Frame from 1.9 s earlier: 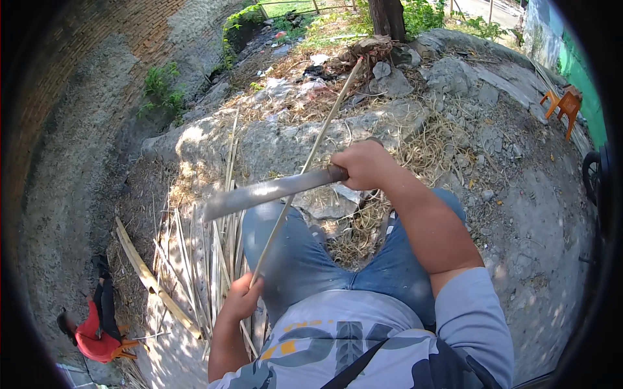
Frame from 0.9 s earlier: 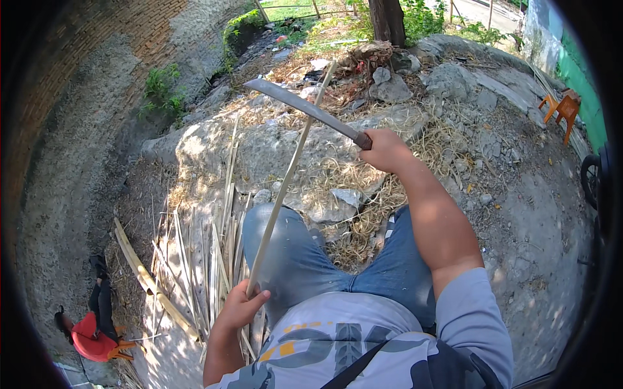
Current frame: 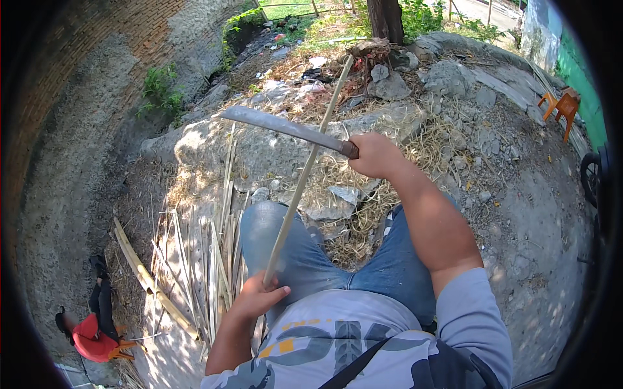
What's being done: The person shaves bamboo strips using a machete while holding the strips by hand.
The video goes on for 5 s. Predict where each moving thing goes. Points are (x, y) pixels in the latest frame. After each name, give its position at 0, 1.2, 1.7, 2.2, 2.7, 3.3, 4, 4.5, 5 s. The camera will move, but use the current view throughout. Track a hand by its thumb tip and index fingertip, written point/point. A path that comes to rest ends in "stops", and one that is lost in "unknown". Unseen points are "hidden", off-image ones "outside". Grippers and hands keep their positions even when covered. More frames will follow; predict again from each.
machete: (300, 131) (281, 202) (292, 160) (284, 181) (289, 177) (289, 177) (290, 180) (300, 132) (306, 110)
left hand: (288, 290)/(273, 284) (289, 287)/(276, 281) (288, 288)/(277, 284) (291, 285)/(280, 280) (288, 286)/(278, 282) (287, 285)/(279, 282) (281, 284)/(270, 282) (281, 285)/(273, 278) (277, 299)/(265, 288)
right hand: (352, 161)/(354, 155) (334, 194)/(329, 186) (346, 174)/(344, 165) (344, 182)/(338, 174) (349, 179)/(344, 171) (344, 180)/(342, 171) (346, 181)/(340, 172) (356, 156)/(356, 145) (355, 148)/(361, 141)

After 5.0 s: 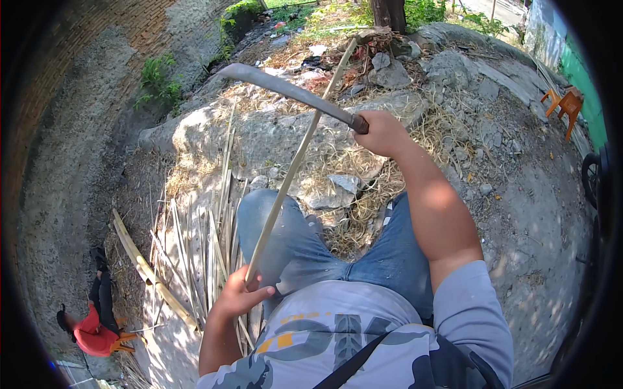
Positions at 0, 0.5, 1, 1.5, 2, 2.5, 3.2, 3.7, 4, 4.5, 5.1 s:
machete: (306, 97) (281, 204) (284, 148) (344, 84) (291, 177) (339, 82) (294, 162) stops
long bamboo strip: (297, 159) (299, 147) (298, 157) (305, 172) (307, 169) (309, 169) (301, 163) (299, 165) stops
left hand: (275, 290)/(262, 279) (283, 273)/(270, 265) (285, 281)/(274, 267) (271, 293)/(261, 283) (276, 289)/(265, 282) (278, 290)/(267, 281) (282, 282)/(269, 274) stops
right hand: (355, 136)/(361, 129) (333, 185)/(327, 177) (346, 159)/(347, 151) (371, 129)/(374, 125) (346, 166)/(344, 158) (362, 131)/(372, 126) (349, 164)/(348, 156) (350, 166)/(344, 158) (351, 167)/(344, 159) (348, 168)/(343, 160) (345, 170)/(344, 161)

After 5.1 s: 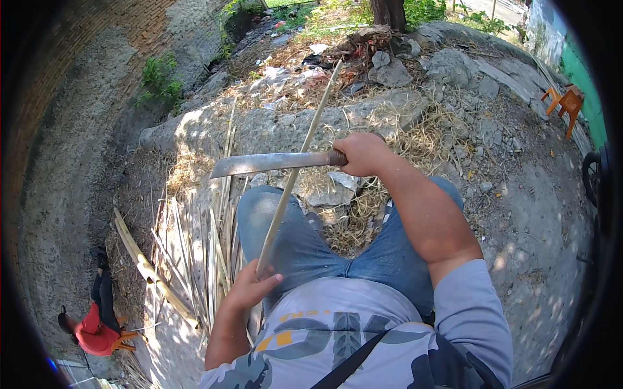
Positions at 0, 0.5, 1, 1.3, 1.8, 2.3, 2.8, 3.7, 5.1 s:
machete: (292, 159) (293, 159) (310, 90) (356, 69) (315, 92) (412, 62) (271, 187) (394, 52) (285, 116)
long bamboo strip: (298, 165) (298, 165) (286, 162) (272, 178) (276, 176) (256, 159) (307, 132) (141, 199) (269, 130)
left hand: (281, 278)/(272, 267) (281, 277)/(272, 265) (263, 289)/(251, 285) (242, 302)/(227, 302) (250, 319)/(236, 312) (253, 285)/(240, 283) (286, 250)/(268, 249) (184, 295)/(174, 301) (255, 241)/(244, 241)
right hand: (345, 166)/(344, 157) (346, 167)/(345, 157) (354, 130)/(357, 123) (376, 118)/(380, 114) (363, 127)/(367, 120) (400, 98)/(404, 101) (330, 168)/(327, 159) (393, 98)/(398, 100) (349, 140)/(348, 131)

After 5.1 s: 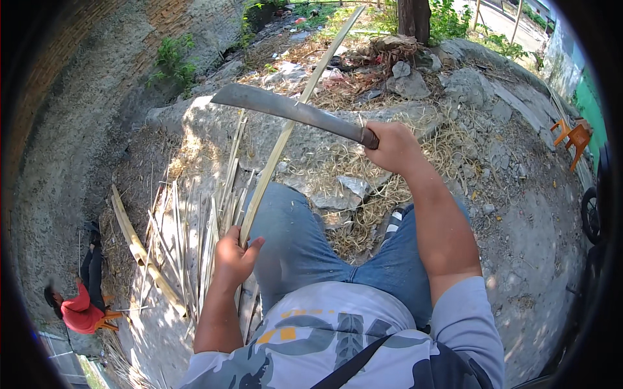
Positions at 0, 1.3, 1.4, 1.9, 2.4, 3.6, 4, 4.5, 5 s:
machete: (308, 115) (394, 85) (375, 81) (366, 95) (383, 81) (292, 157) (338, 98) (301, 164) (294, 166)
long bamboo strip: (289, 126) (295, 154) (313, 141) (290, 132) (281, 138) (313, 148) (299, 151) (313, 148) (316, 147)
left hand: (261, 238)/(249, 237) (237, 270)/(225, 267) (254, 263)/(242, 262) (250, 248)/(253, 254) (245, 244)/(253, 253) (275, 262)/(267, 254) (262, 272)/(259, 262) (268, 268)/(263, 258) (269, 265)/(263, 253)
right hand: (369, 148)/(369, 139) (396, 130)/(399, 129) (385, 131)/(390, 127) (395, 138)/(401, 133) (387, 129)/(396, 129) (354, 162)/(355, 154) (382, 139)/(386, 132) (363, 156)/(365, 149) (356, 163)/(355, 153)

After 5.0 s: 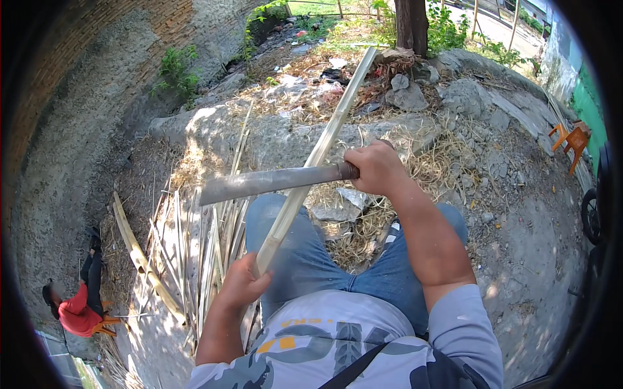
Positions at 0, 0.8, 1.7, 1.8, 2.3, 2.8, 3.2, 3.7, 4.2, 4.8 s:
machete: (294, 178) (296, 172) (294, 178) (298, 195) (328, 115) (322, 139) (308, 141) (367, 83) (302, 179) (291, 202)
long bamboo strip: (315, 159) (314, 155) (306, 157) (310, 164) (319, 162) (329, 172) (316, 160) (308, 169) (314, 169) (311, 164)
left hand: (270, 274)/(264, 262) (274, 271)/(264, 252) (274, 273)/(267, 254) (274, 275)/(267, 257) (277, 271)/(270, 254) (274, 280)/(265, 265) (275, 273)/(268, 258) (265, 290)/(261, 274) (272, 282)/(265, 268) (275, 273)/(265, 258)
right hand: (354, 175)/(354, 165) (357, 168)/(358, 159) (356, 170)/(357, 160) (355, 177)/(353, 168) (373, 154)/(375, 145) (373, 163)/(374, 154) (365, 161)/(367, 152) (392, 140)/(395, 132) (361, 172)/(362, 163) (349, 188)/(345, 178)

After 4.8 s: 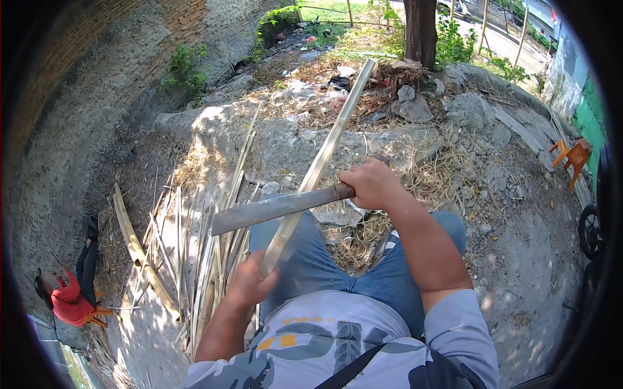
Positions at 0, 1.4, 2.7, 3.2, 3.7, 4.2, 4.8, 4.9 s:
machete: (298, 202) (289, 218) (307, 181) (296, 200) (308, 179) (302, 178) stops
long bamboo strip: (319, 166) (315, 153) (335, 175) stops
left hand: (277, 271)/(268, 256) (277, 263)/(267, 251) (283, 278)/(274, 268) (282, 273)/(273, 260) (282, 278)/(274, 267) stops
right hand: (355, 192)/(352, 182) (342, 202)/(340, 194) (364, 186)/(363, 178) (352, 192)/(350, 185) (359, 186)/(359, 179) (354, 187)/(354, 180) stops

